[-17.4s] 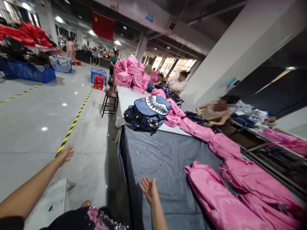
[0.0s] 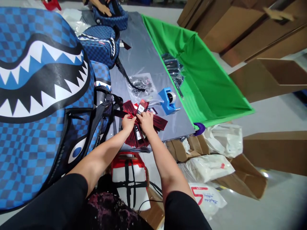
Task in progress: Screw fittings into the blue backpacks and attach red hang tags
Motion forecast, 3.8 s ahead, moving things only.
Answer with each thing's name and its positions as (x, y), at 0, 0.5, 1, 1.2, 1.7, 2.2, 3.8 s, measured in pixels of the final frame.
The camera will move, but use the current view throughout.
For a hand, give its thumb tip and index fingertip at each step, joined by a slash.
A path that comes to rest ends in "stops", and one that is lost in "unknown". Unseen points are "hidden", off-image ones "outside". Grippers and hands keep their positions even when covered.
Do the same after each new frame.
bunch of red hang tags: (140, 123) (139, 123) (139, 122) (142, 126) (138, 124) (112, 140) hidden
right hand: (139, 117)/(137, 115) (139, 117)/(138, 119) (137, 117)/(136, 117) (139, 117)/(138, 117) (166, 108)/(165, 109) (117, 176)/(120, 173) (79, 163)/(84, 159)

